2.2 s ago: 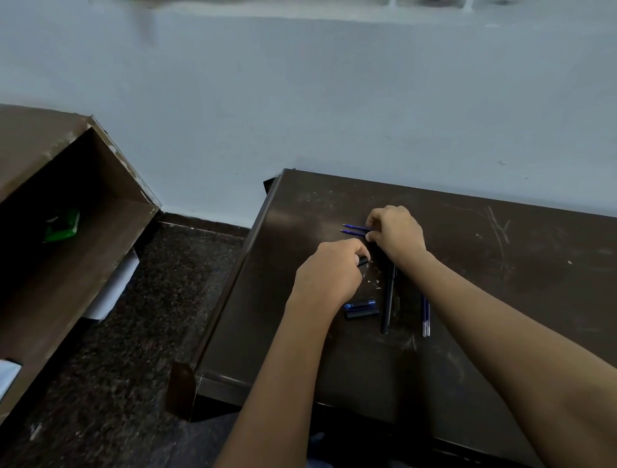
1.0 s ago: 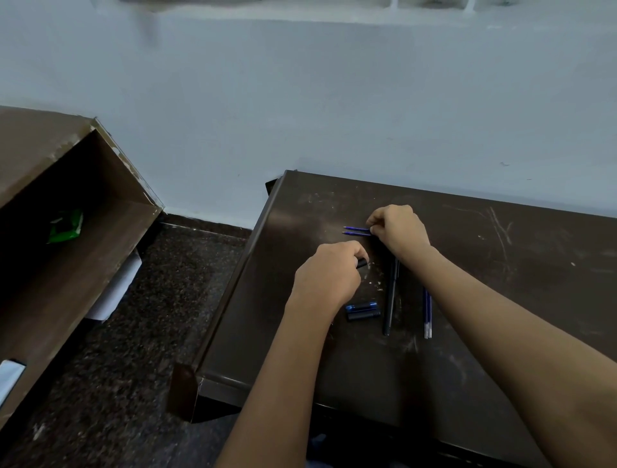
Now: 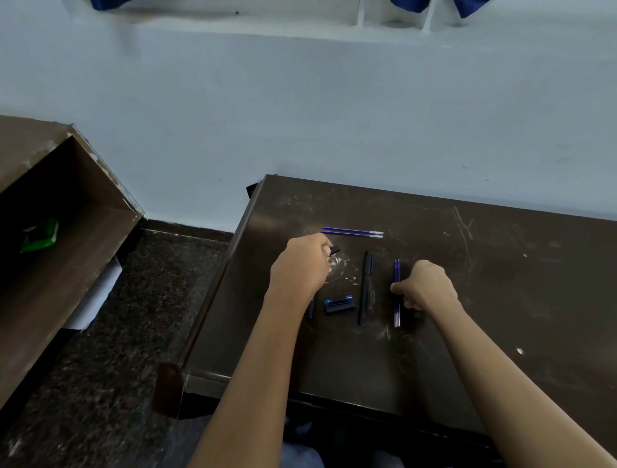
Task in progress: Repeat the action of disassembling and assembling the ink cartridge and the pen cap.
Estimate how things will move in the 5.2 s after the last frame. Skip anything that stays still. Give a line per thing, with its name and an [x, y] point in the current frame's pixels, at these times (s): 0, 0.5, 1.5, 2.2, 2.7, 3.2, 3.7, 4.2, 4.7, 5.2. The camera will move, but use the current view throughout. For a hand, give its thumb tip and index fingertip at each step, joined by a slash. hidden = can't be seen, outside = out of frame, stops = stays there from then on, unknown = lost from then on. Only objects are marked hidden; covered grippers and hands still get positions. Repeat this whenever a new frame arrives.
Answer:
black pen barrel: [334, 252] [331, 257] [328, 248] [327, 247] [340, 246] [345, 243] [356, 240] [358, 242] [357, 244] [352, 244]
blue-tipped pen grip section: [338, 300] [338, 300] [338, 300] [345, 265] [394, 224] [401, 217] [402, 218] [403, 219] [383, 238] [372, 235]
blue ink refill: [395, 292] [394, 262] [347, 234] [341, 235] [363, 238] [374, 233] [385, 236] [388, 242] hidden hidden
left hand: [322, 244]/[331, 249] [319, 257]/[332, 255] [316, 251]/[330, 251] [316, 244]/[327, 242] [330, 245]/[339, 238] [337, 243]/[342, 234] [346, 234]/[355, 233] [348, 228]/[353, 250] [347, 236]/[346, 257] [345, 237]/[341, 251]
right hand: [393, 286]/[406, 288] [397, 256]/[395, 274] [338, 271]/[334, 264] [343, 271]/[345, 267] [390, 218]/[385, 221] [398, 211]/[392, 211] [397, 212]/[392, 209] [397, 214]/[396, 213] [377, 236]/[375, 232] [368, 233]/[366, 232]

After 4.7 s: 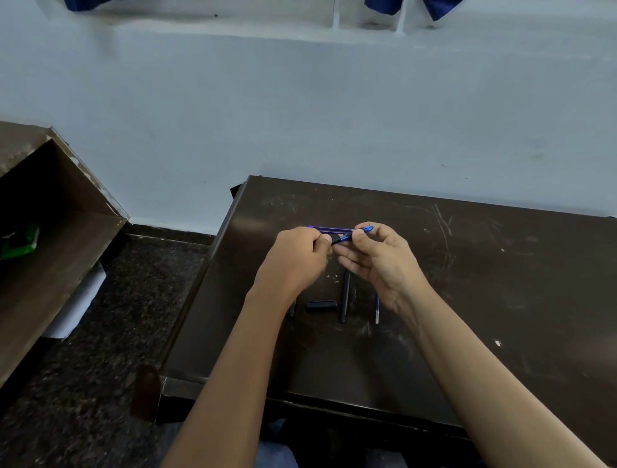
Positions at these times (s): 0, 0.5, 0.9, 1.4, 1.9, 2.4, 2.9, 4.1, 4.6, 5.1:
black pen barrel: [334, 239] [329, 239] [328, 239] [322, 240] [325, 239] [329, 236] [328, 241] [324, 248] [307, 246] [310, 242]
blue-tipped pen grip section: [359, 233] [347, 229] [343, 232] [349, 230] [350, 228] [349, 228] [349, 229] [344, 227] [328, 231] [331, 229]
black pen cap: [321, 306] [321, 306] [321, 306] [321, 306] [321, 306] [321, 306] [321, 306] [321, 306] [317, 306] [368, 237]
left hand: [324, 232]/[323, 253] [321, 232]/[319, 247] [321, 229]/[316, 248] [326, 237]/[321, 243] [327, 231]/[321, 236] [323, 228]/[318, 246] [323, 236]/[320, 244] [322, 248]/[330, 252] [304, 245]/[303, 251] [301, 241]/[310, 245]
right hand: [353, 231]/[351, 227] [344, 228]/[342, 227] [336, 234]/[332, 229] [344, 228]/[341, 227] [346, 227]/[344, 224] [344, 225]/[341, 227] [344, 226]/[341, 229] [335, 228]/[331, 234] [316, 311]/[312, 292] [366, 244]/[364, 233]

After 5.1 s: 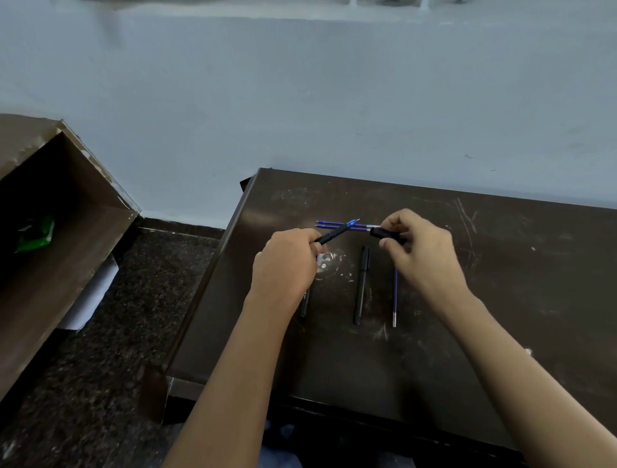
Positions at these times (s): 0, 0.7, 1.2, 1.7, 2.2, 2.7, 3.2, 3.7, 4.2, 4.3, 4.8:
black pen barrel: [323, 239] [337, 253] [331, 255] [340, 255] [347, 262] [358, 279] [358, 278] [354, 298] stops
black pen barrel: [305, 304] [305, 304] [305, 304] [305, 304] [305, 304] [305, 304] [305, 304] [324, 280] [343, 256] [359, 258] [351, 263]
black pen cap: [387, 234] [363, 243] [353, 248] [360, 241] [352, 245] [357, 259] [356, 258] [356, 259] [356, 259] hidden hidden
black pen cap: hidden hidden hidden hidden [317, 252] [317, 252] [317, 252] [335, 248] [353, 244] [364, 250] [364, 250]
left hand: [313, 238]/[323, 242] [332, 252]/[337, 255] [322, 251]/[330, 258] [326, 255]/[330, 260] [340, 263]/[336, 268] [351, 275]/[347, 261] [356, 274]/[347, 257] [332, 260]/[316, 247] [330, 263]/[332, 251] [337, 258]/[340, 250] [344, 260]/[338, 266]
right hand: [384, 242]/[382, 230] [369, 250]/[356, 240] [359, 251]/[346, 248] [366, 253]/[370, 229] [367, 288]/[372, 261] [357, 290]/[367, 256] [359, 290]/[364, 263] [361, 295]/[371, 267] [372, 241]/[375, 235] [365, 229]/[364, 237] [343, 245]/[342, 251]

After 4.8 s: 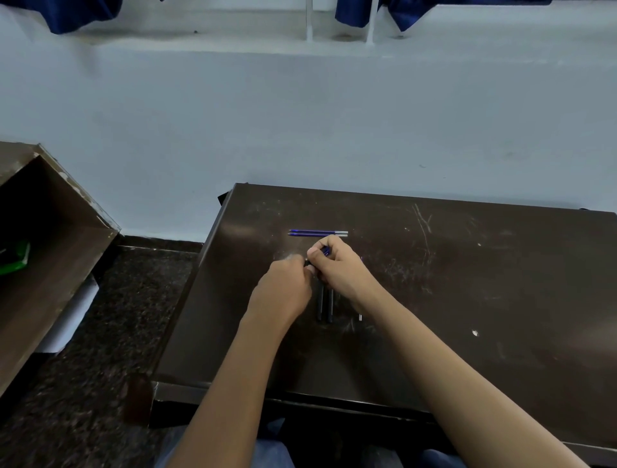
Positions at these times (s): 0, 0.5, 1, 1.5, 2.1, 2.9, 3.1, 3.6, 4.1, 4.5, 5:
black pen barrel: [308, 262] [310, 252] [305, 247] [271, 238] [275, 239] [300, 250] [303, 241] [300, 238] [300, 238] hidden hidden
black pen cap: [325, 252] [331, 242] [329, 231] [319, 260] [294, 301] stops
blue-tipped pen grip section: hidden hidden hidden [275, 229] [281, 230] [313, 240] [314, 232] [312, 227] [314, 230] stops
left hand: [310, 262]/[306, 268] [311, 246]/[305, 260] [316, 240]/[313, 250] [267, 236]/[267, 247] [269, 236]/[268, 242] [298, 246]/[296, 265] [298, 236]/[300, 263] [302, 235]/[293, 242] [302, 237]/[295, 245] [297, 237]/[294, 249] [298, 237]/[293, 244]
right hand: [308, 249]/[308, 255] [318, 238]/[315, 244] [319, 231]/[315, 234] [318, 261]/[322, 254] [293, 300]/[294, 291] [303, 238]/[305, 242] [310, 237]/[303, 230] [305, 230]/[301, 231] [304, 233]/[302, 235] stops

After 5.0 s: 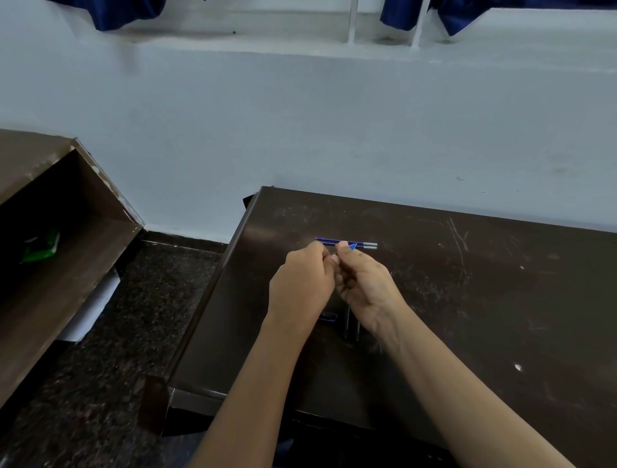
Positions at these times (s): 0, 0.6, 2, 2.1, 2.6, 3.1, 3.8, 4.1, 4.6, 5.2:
blue-tipped pen grip section: [350, 247] [346, 250] [381, 245] [354, 259] [320, 308] stops
blue ink refill: hidden hidden [339, 251] [338, 249] [330, 247] [330, 245] [352, 238] [354, 223] [330, 251] [324, 248]
left hand: [330, 249]/[324, 255] [328, 248]/[322, 250] [317, 249]/[320, 251] [315, 247]/[318, 250] [309, 246]/[313, 251] [309, 245]/[313, 250] [317, 261]/[319, 263] [311, 257]/[315, 259] stops
right hand: [335, 245]/[330, 249] [333, 249]/[326, 252] [374, 245]/[377, 242] [350, 267]/[355, 260] [327, 304]/[316, 301] [321, 268]/[313, 268] [341, 249]/[335, 242] [369, 242]/[359, 233] [357, 250]/[349, 248] [341, 248]/[340, 237]

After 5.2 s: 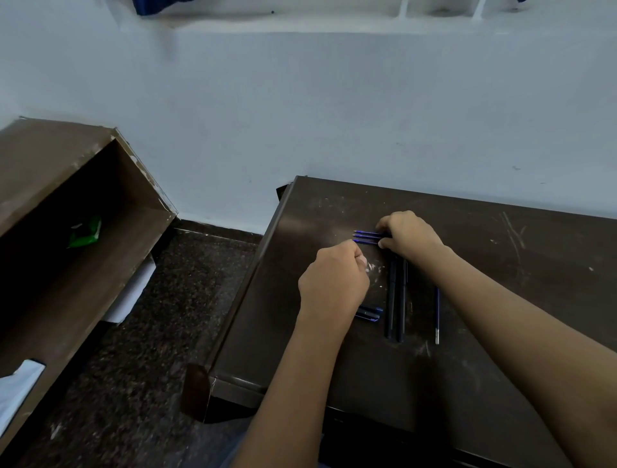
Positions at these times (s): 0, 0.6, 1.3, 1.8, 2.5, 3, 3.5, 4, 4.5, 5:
black pen barrel: hidden hidden hidden [357, 257] [369, 260] [378, 261] [376, 265] [369, 245] [378, 238] [379, 250]
blue-tipped pen grip section: [371, 310] [371, 310] [371, 310] [371, 310] [371, 310] [371, 310] [371, 310] [371, 310] [368, 306] [440, 234]
blue ink refill: [437, 313] [437, 313] [437, 313] [437, 313] [445, 287] [449, 246] [428, 246] [397, 231] [401, 218] [408, 236]
blue ink refill: [368, 242] [368, 237] [368, 236] [403, 243] stops
left hand: [358, 254]/[360, 256] [358, 255]/[360, 255] [356, 254]/[360, 255] [355, 258]/[358, 252] [360, 258]/[371, 259] [369, 254]/[383, 263] [368, 259]/[382, 267] [359, 242]/[377, 246] [372, 240]/[388, 239] [375, 250]/[387, 249]
right hand: [382, 242]/[380, 230] [386, 234]/[377, 230] [388, 231]/[379, 227] [428, 244]/[430, 242] [439, 275]/[434, 291] [439, 236]/[436, 236] [409, 249]/[405, 241] [369, 306]/[363, 289] [368, 308]/[362, 291] [423, 231]/[425, 233]

